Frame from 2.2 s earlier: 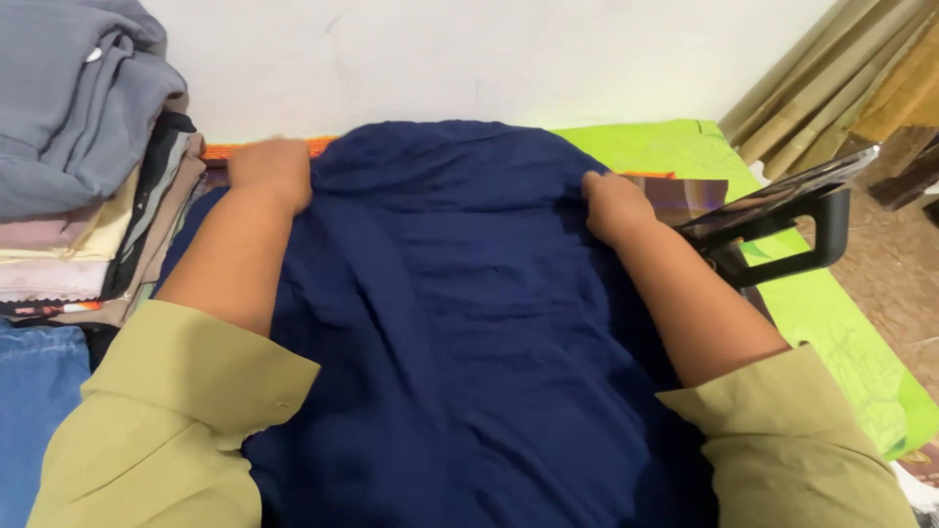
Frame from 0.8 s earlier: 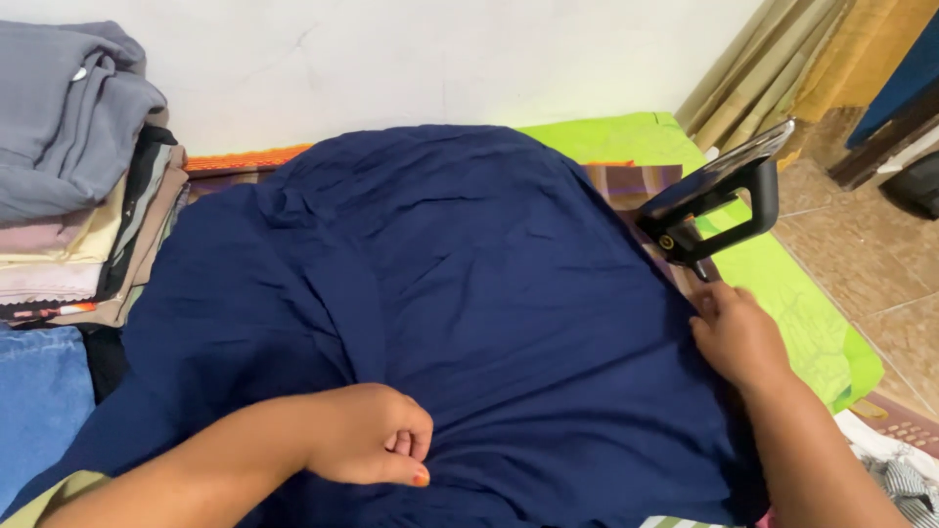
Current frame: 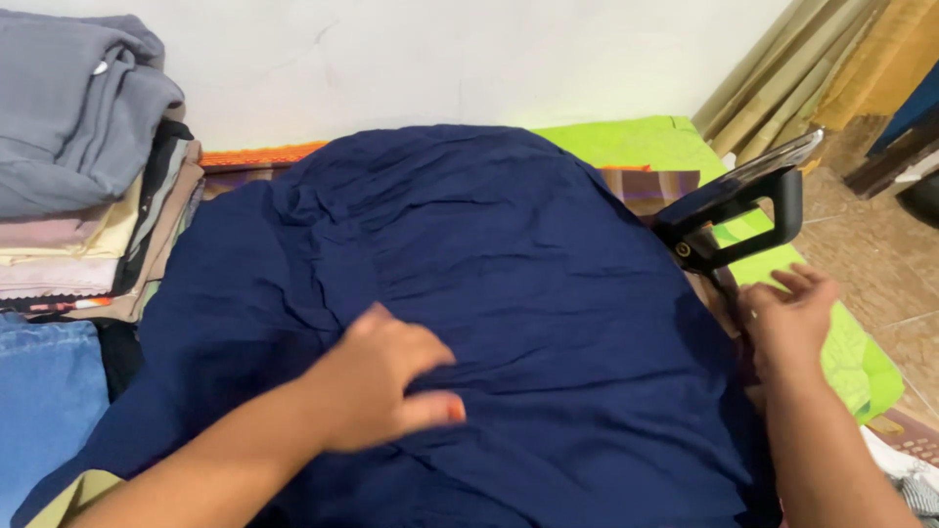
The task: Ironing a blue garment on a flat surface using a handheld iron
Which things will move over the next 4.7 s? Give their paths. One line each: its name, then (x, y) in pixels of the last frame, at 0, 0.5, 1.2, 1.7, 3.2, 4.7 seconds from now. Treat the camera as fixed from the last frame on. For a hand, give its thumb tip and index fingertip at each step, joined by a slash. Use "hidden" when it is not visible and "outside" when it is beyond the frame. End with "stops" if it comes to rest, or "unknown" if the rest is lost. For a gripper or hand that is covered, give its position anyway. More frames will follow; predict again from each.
navy blue garment: (443, 323) (443, 323) (443, 323) (443, 323) (443, 323) (420, 333)
black and silver iron: (731, 207) (662, 195) (609, 258) (543, 241) (502, 333) (529, 365)
left hand: (460, 412)/(453, 362) (421, 332)/(410, 280) (411, 371)/(359, 285) (394, 377)/(334, 284) (394, 373)/(358, 289) (404, 485)/(408, 489)
right hand: (752, 287)/(796, 269) (688, 220)/(691, 199) (610, 247)/(612, 230) (554, 218)/(558, 212) (530, 319)/(513, 303) (556, 362)/(548, 344)

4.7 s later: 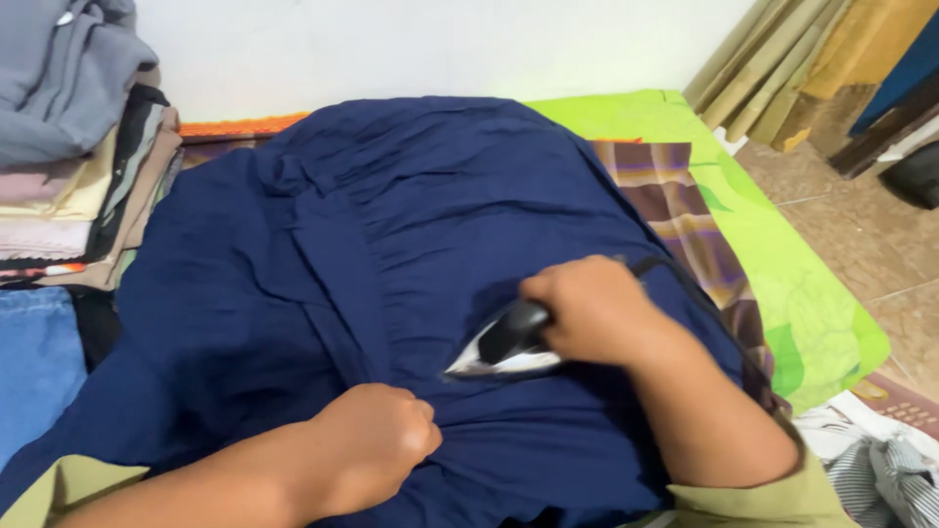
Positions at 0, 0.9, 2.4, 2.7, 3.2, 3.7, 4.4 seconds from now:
black and silver iron: (525, 334) (544, 333) (588, 265) (465, 289) (529, 260) (445, 307) (475, 329)
left hand: (402, 458)/(406, 462) (386, 502)/(418, 463) (371, 407)/(354, 286) (368, 405)/(337, 280) (368, 405)/(337, 281) (370, 405)/(339, 281) (353, 405)/(341, 280)
right hand: (552, 329)/(544, 312) (583, 322)/(573, 310) (606, 255)/(599, 231) (489, 274)/(475, 252) (549, 243)/(541, 224) (474, 293)/(463, 273) (506, 324)/(477, 295)

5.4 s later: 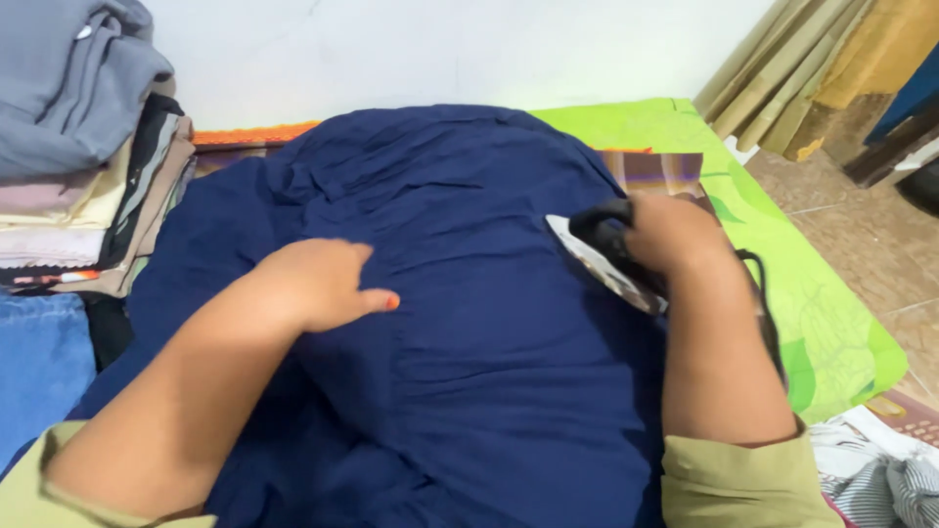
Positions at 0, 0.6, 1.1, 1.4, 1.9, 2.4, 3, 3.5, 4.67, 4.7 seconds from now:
black and silver iron: (616, 252) (648, 236) (649, 208) (669, 228) (691, 202) (580, 204) (482, 225) (549, 214) (445, 233) (449, 232)
left hand: (397, 293)/(366, 253) (412, 271)/(389, 228) (413, 270)/(389, 227) (412, 270)/(389, 228) (427, 272)/(432, 233) (421, 304)/(385, 225) (398, 306)/(356, 220) (397, 313)/(361, 215) (394, 316)/(351, 216) (393, 316)/(350, 216)
right hand: (631, 229)/(629, 218) (657, 202)/(678, 196) (667, 168)/(682, 171) (686, 194)/(703, 192) (718, 194)/(723, 181) (585, 182)/(585, 170) (488, 207)/(489, 191) (550, 198)/(545, 169) (468, 218)/(441, 186) (471, 216)/(442, 184)

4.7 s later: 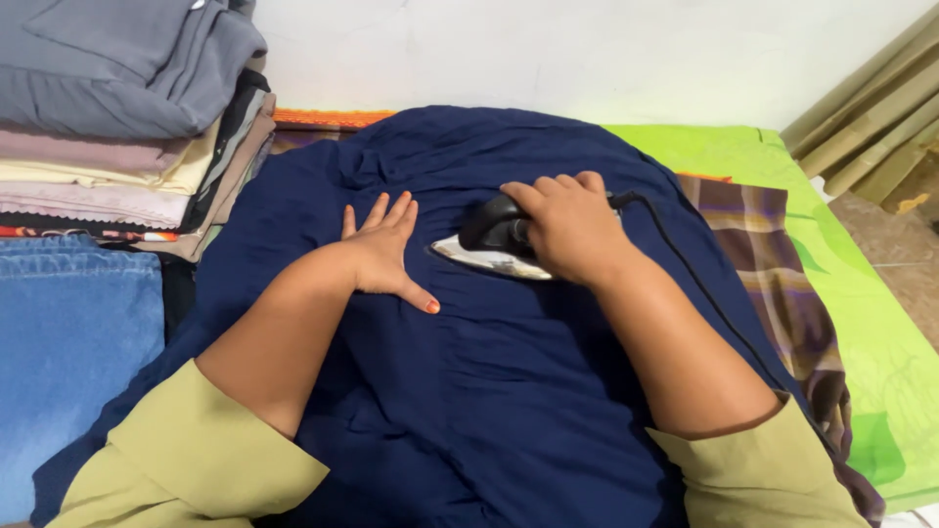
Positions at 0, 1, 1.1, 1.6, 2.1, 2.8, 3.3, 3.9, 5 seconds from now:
navy blue garment: (481, 309) (481, 309) (481, 309) (481, 309) (481, 309) (481, 309) (481, 309) (481, 309) (465, 319)
black and silver iron: (509, 239) (555, 227) (604, 217) (678, 271) (604, 315) (606, 343) (721, 262) (630, 264) (613, 259)
left hand: (442, 316)/(411, 209) (442, 315)/(411, 209) (442, 315)/(411, 209) (435, 316)/(413, 203) (441, 314)/(410, 208) (500, 322)/(504, 271) (503, 321)/(496, 263) (466, 344)/(440, 262) (442, 372)/(429, 367)
right hand: (534, 226)/(510, 189) (596, 210)/(581, 196) (641, 209)/(633, 191) (715, 261)/(697, 247) (661, 299)/(633, 282) (660, 334)/(633, 312) (767, 250)/(756, 225) (674, 244)/(665, 233) (650, 243)/(639, 229)

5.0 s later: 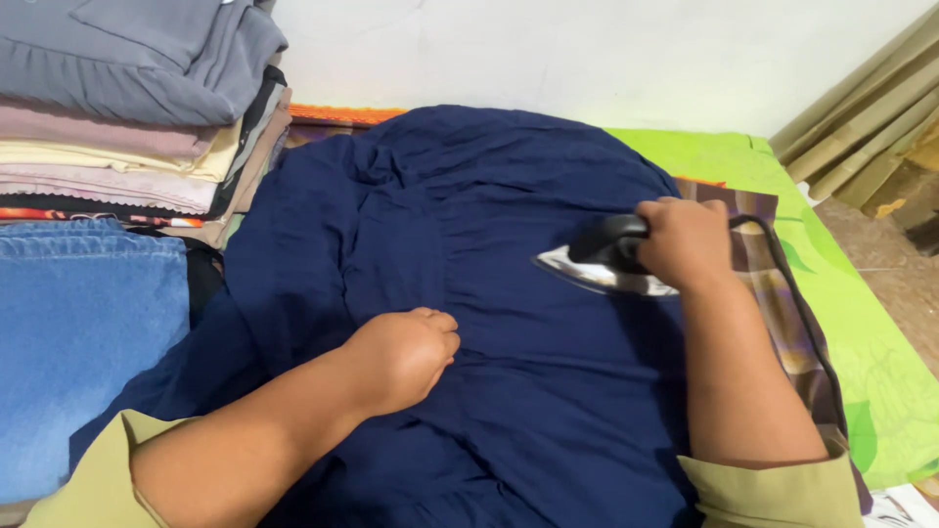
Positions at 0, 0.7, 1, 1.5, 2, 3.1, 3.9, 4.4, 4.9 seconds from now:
black and silver iron: (616, 257) (570, 268) (635, 260) (544, 291) (603, 282) (534, 255) (554, 264) (661, 235) (693, 262)
left hand: (454, 363)/(440, 358) (436, 357)/(431, 365) (436, 357)/(433, 363) (435, 346)/(433, 362) (437, 345)/(437, 360) (435, 351)/(459, 319) (439, 346)/(449, 324) (438, 353)/(441, 328) (440, 354)/(441, 334)
right hand: (653, 241)/(641, 228) (611, 252)/(602, 239) (675, 241)/(665, 232) (589, 277)/(578, 259) (645, 269)/(635, 250) (571, 244)/(543, 210) (598, 253)/(587, 239) (702, 222)/(702, 217) (729, 256)/(709, 233)

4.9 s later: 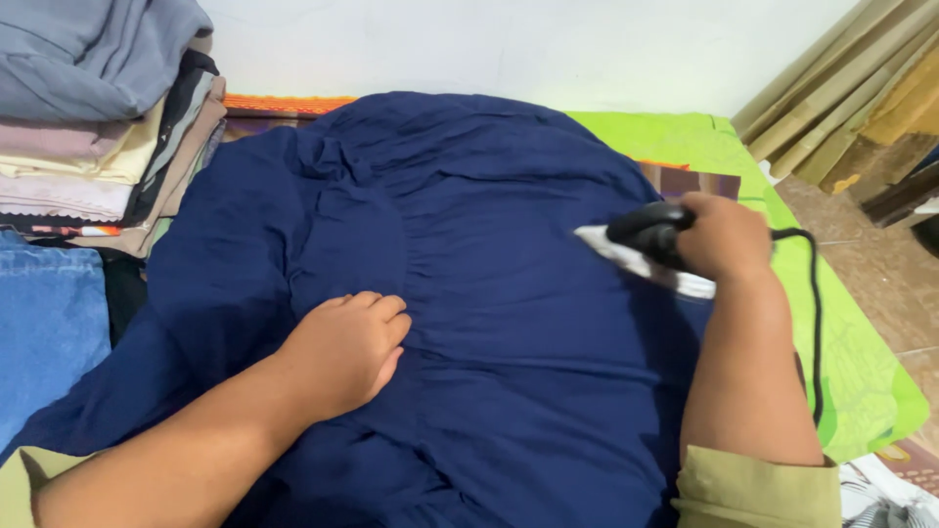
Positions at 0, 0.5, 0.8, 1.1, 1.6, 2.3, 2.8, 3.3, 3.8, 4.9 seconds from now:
black and silver iron: (656, 246) (539, 310) (652, 282) (582, 316) (653, 261) (561, 265) (661, 213) (677, 242) (664, 257) (612, 250)
right hand: (691, 239)/(671, 216) (586, 300)/(572, 290) (687, 272)/(667, 256) (623, 302)/(602, 291) (698, 255)/(670, 239) (568, 245)/(592, 237) (674, 177)/(701, 179) (695, 214)/(720, 213) (691, 235)/(695, 217) (646, 229)/(649, 224)

